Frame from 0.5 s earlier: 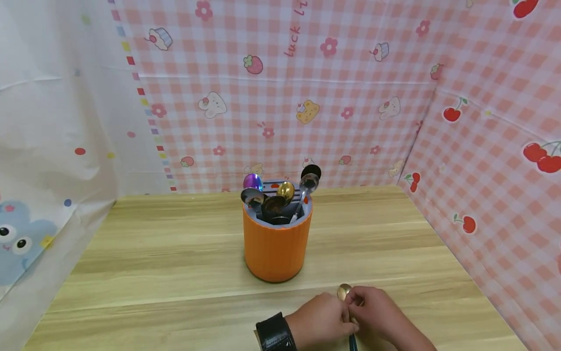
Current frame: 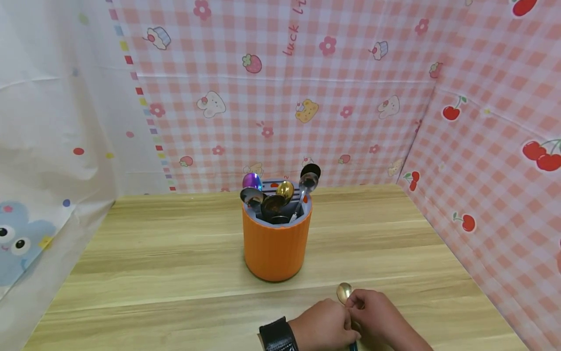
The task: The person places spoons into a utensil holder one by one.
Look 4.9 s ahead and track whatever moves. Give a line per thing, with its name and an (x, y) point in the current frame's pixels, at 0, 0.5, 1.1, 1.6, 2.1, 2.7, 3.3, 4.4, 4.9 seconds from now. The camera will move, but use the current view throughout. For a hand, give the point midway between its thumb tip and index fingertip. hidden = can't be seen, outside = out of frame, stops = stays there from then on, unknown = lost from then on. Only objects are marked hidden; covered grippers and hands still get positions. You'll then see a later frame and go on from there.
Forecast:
gold spoon with dark green handle: (349, 313) (348, 311) (347, 309) (345, 298) (344, 274) (326, 232) (314, 203) (298, 178) (294, 190)
left hand: (345, 331) (345, 333) (343, 330) (341, 320) (339, 288) (321, 249) (310, 222) (295, 191) (291, 199)
right hand: (342, 306) (344, 302) (342, 294) (338, 284) (338, 255) (322, 217) (312, 187) (297, 162) (293, 179)

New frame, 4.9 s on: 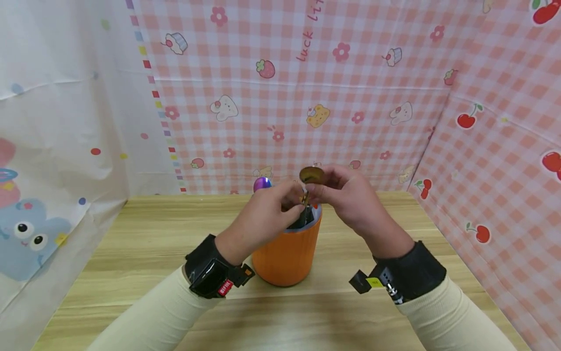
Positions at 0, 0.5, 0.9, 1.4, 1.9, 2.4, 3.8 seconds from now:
gold spoon with dark green handle: (305, 195) (305, 202) (313, 202) (318, 204) stops
orange utensil holder: (286, 246) (286, 246) (286, 246) (286, 246) (286, 246) (286, 246) (344, 226)
left hand: (302, 203) (300, 204) (299, 205) (294, 209) (274, 235) (257, 235) (313, 230)
right hand: (305, 184) (306, 190) (307, 200) (315, 217) (316, 228) (307, 235) (347, 251)

